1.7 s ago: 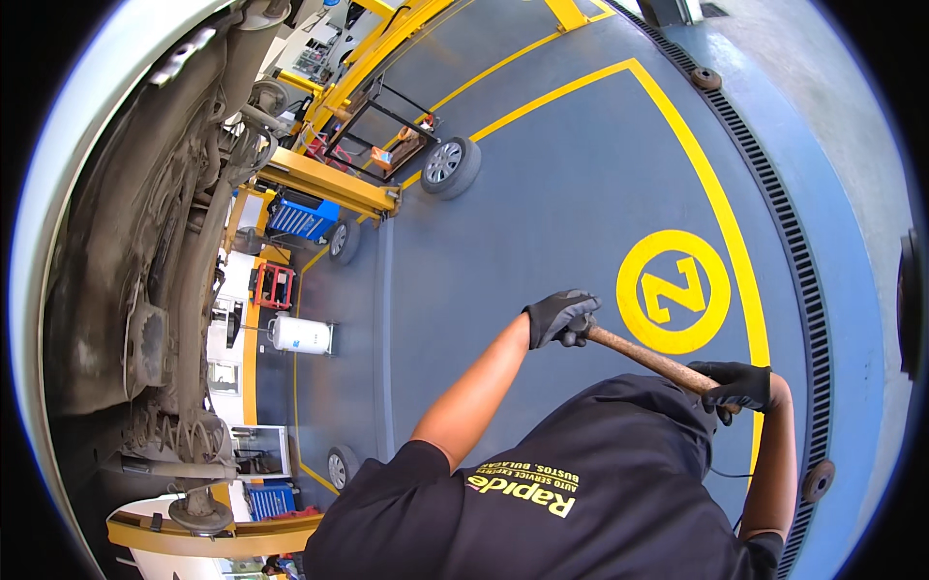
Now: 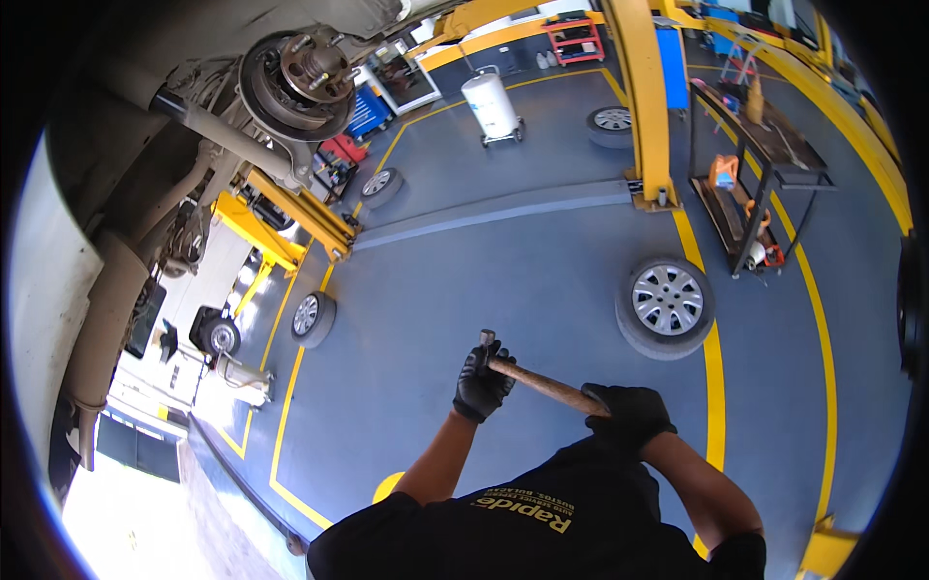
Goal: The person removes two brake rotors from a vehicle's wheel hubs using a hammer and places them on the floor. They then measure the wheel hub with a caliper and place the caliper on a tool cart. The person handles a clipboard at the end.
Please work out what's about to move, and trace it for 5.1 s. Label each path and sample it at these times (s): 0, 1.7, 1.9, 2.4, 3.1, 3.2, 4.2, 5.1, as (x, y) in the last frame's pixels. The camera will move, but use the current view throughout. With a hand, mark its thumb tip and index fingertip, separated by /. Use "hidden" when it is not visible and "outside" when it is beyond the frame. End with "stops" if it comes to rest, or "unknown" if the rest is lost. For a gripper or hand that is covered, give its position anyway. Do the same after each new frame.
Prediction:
wooden-handled hammer: (540, 383) (729, 277) (737, 271) (744, 245) (611, 214) (603, 212) (420, 102) hidden
steel vernier caliper: hidden (788, 162) (786, 153) (754, 137) (562, 149) (554, 147) (407, 95) (400, 92)
left hand: (477, 347)/(496, 342) (697, 248)/(693, 253) (695, 238)/(702, 247) (715, 208)/(717, 216) (565, 136)/(570, 141) (556, 134)/(560, 139) (399, 62)/(400, 83) (399, 61)/(405, 74)
right hand: (592, 425)/(589, 393) (749, 156)/(751, 160) (779, 158)/(785, 161) (765, 160)/(762, 157) (602, 132)/(590, 131) (595, 132)/(583, 135) (470, 84)/(455, 83) (455, 71)/(445, 72)

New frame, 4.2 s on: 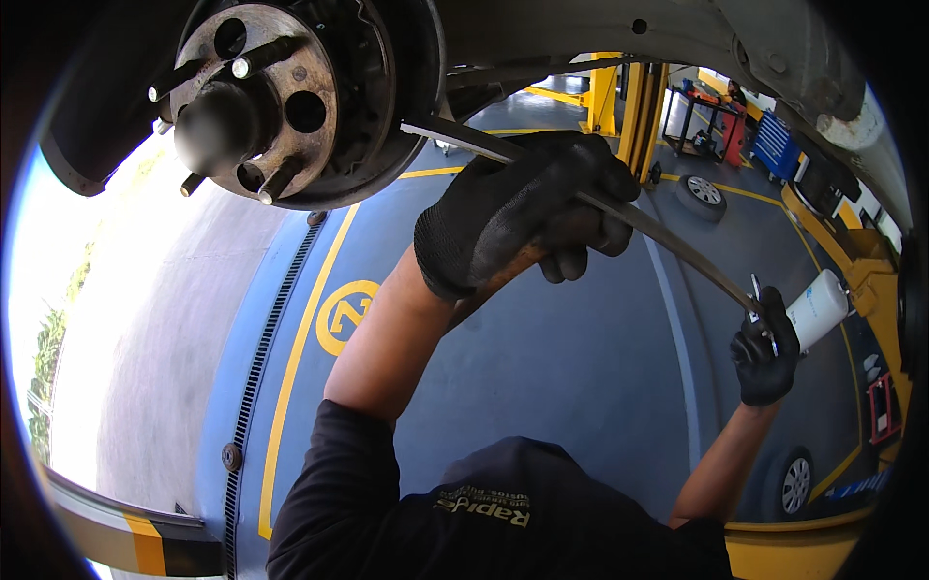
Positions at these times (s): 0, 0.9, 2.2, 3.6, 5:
wooden-handled hammer: (491, 287) hidden hidden hidden (402, 420)
steel vernier caliper: (636, 220) (644, 199) (632, 192) (652, 176) (566, 388)
left hand: (595, 171)/(624, 196) (627, 166)/(640, 200) (581, 107)/(633, 181) (603, 97)/(642, 167) (482, 453)/(508, 441)
right hand: (767, 326)/(765, 294) (788, 289)/(780, 270) (793, 277)/(778, 247) (807, 270)/(791, 234) (574, 373)/(567, 376)

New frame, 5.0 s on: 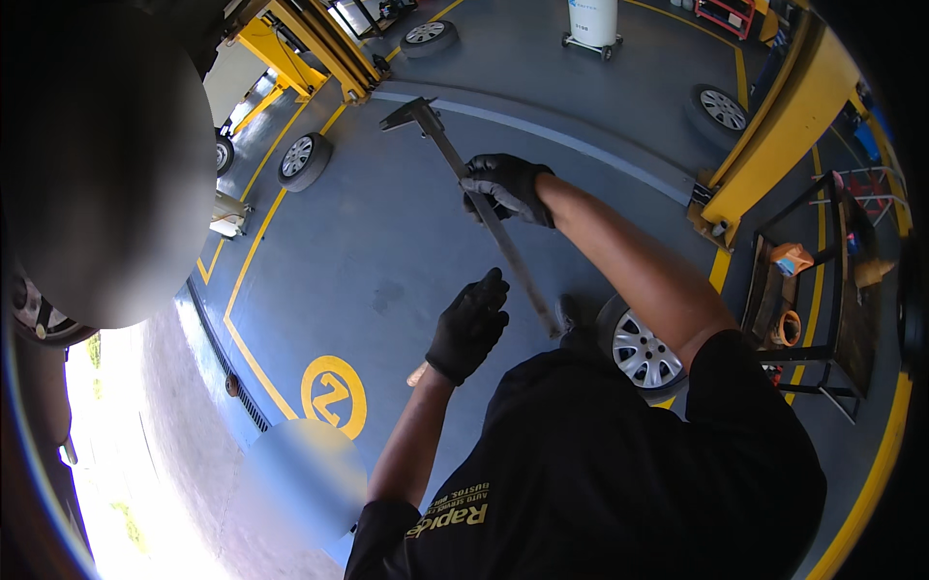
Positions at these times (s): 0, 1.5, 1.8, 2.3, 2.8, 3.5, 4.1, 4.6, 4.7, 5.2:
wooden-handled hammer: (420, 373) hidden hidden hidden (554, 438) (585, 246) (557, 164) (557, 156) (557, 154) (554, 149)
steel vernier caliper: (473, 193) (714, 487) (653, 452) (482, 314) (362, 304) (358, 171) (359, 109) (347, 100) (346, 103) (352, 94)
left hand: (496, 313)/(497, 280) (611, 540)/(607, 501) (542, 510)/(538, 480) (407, 425)/(413, 401) (514, 444)/(487, 432) (540, 178)/(528, 185) (497, 98)/(483, 102) (497, 83)/(482, 87) stops
right hand: (466, 181)/(465, 191) (777, 468)/(774, 460) (738, 429)/(731, 421) (516, 287)/(495, 287) (387, 196)/(352, 189) (226, 117)/(240, 189) (217, 91)/(238, 142) (213, 89)/(236, 135) (212, 89)/(237, 137) (216, 80)/(237, 131)

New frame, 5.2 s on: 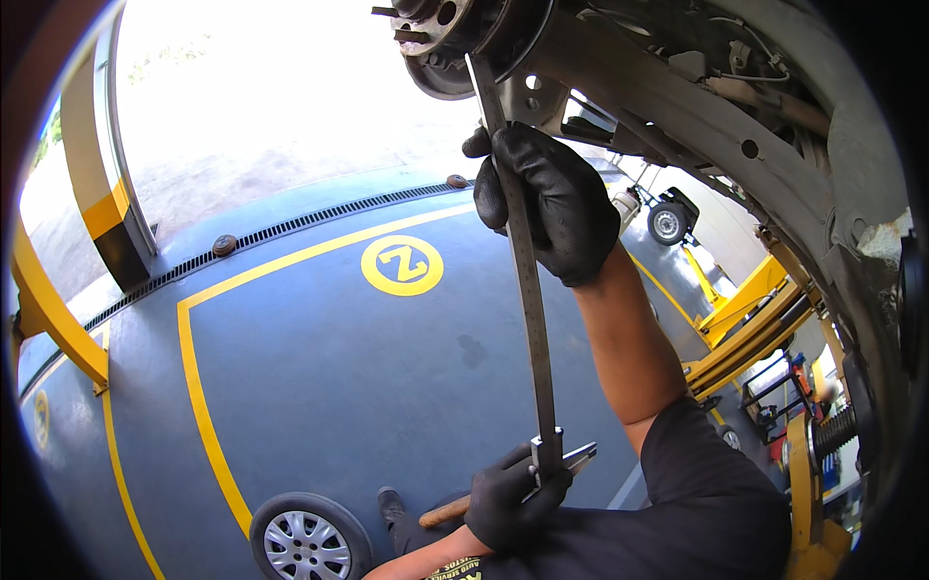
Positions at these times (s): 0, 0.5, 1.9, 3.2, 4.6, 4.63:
steel vernier caliper: (530, 290) (539, 304) (415, 425) (263, 397) hidden hidden
left hand: (562, 479)/(560, 468) (562, 488)/(558, 472) (353, 522)/(356, 505) (238, 470)/(240, 464) unknown
right hand: (523, 131)/(473, 160) (534, 134)/(483, 162) (537, 271)/(509, 270) (303, 338)/(288, 346) unknown

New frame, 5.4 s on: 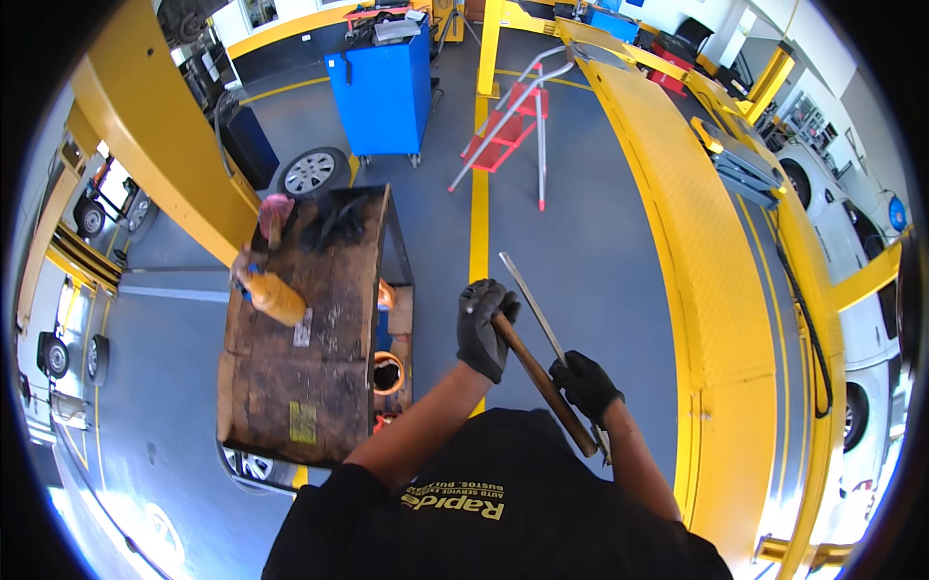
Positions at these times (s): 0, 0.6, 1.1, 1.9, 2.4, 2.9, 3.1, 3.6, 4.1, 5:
wooden-handled hammer: (534, 370) (493, 170) (413, 115) (354, 57) (359, 54) (350, 52) (346, 52) (340, 44) (340, 44) hidden
steel vernier caliper: (559, 355) (495, 154) (417, 102) (348, 51) (352, 50) (345, 43) (347, 38) (340, 30) (340, 30) hidden
left hand: (492, 289)/(491, 284) (449, 158)/(453, 160) (380, 116)/(379, 118) (286, 111)/(288, 118) (293, 92)/(298, 96) (276, 101)/(278, 107) (267, 110)/(268, 117) (266, 90)/(267, 96) (301, 34)/(304, 35) (283, 34)/(286, 33)
right hand: (555, 368)/(555, 374) (502, 183)/(506, 181) (429, 120)/(429, 125) (347, 56)/(356, 55) (357, 60)/(368, 50) (349, 56)/(361, 50) (348, 58)/(362, 48) (340, 49)/(354, 42) (304, 37)/(309, 40) (285, 37)/(287, 39)

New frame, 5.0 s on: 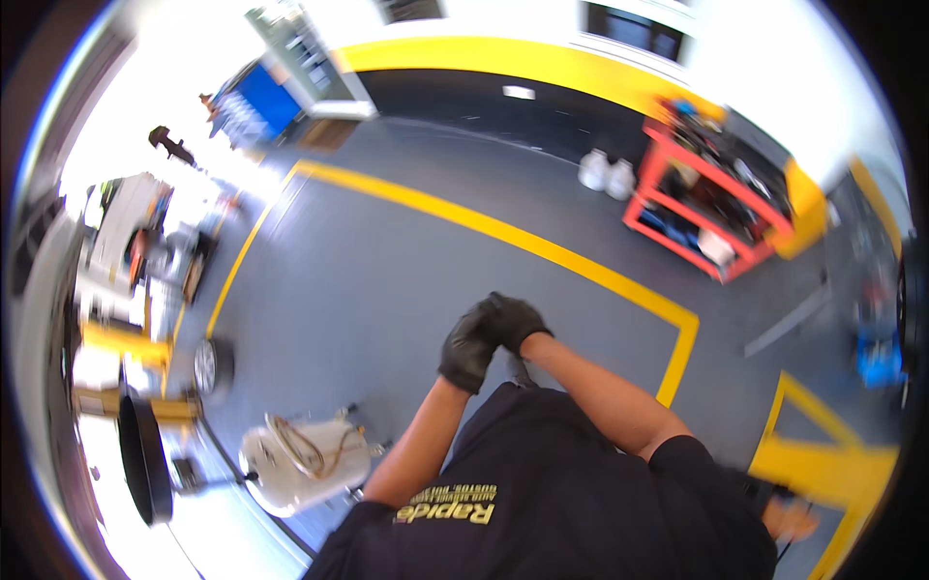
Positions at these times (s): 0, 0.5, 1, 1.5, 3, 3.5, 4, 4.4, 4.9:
left hand: (479, 320)/(494, 311) (420, 218)/(418, 204) (321, 166)/(329, 151) (264, 112)/(275, 110) (235, 110)/(239, 111) (223, 124)/(227, 125) (214, 156)/(220, 158) (208, 130)/(209, 131) (210, 123)/(212, 124)
right hand: (484, 308)/(491, 306) (417, 200)/(430, 209) (318, 144)/(325, 144) (297, 124)/(305, 126) (236, 105)/(235, 108) (221, 117)/(221, 118) (210, 137)/(210, 144) (206, 123)/(205, 127) (212, 115)/(211, 121)

